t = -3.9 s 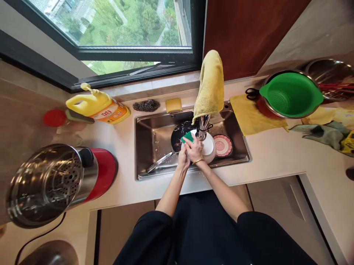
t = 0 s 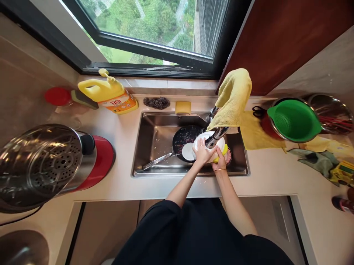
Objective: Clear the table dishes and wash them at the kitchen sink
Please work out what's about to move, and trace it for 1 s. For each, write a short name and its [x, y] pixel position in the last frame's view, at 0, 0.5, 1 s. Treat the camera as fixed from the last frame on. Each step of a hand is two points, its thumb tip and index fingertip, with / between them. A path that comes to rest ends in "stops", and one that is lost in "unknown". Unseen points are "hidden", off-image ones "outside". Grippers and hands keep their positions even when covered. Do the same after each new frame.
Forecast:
green and yellow sponge: [221, 154] [213, 155] hidden
large white dish with blue pattern inside: [209, 146] [200, 151] [189, 149]
left hand: [215, 148]/[206, 139] [197, 132]/[198, 135] [173, 142]/[177, 146]
right hand: [218, 148]/[218, 144] [208, 151]/[209, 147] unknown

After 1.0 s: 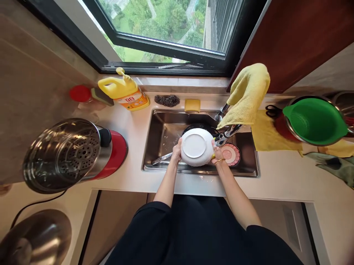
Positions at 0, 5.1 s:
left hand: [181, 139]/[185, 143] [187, 150]/[186, 147]

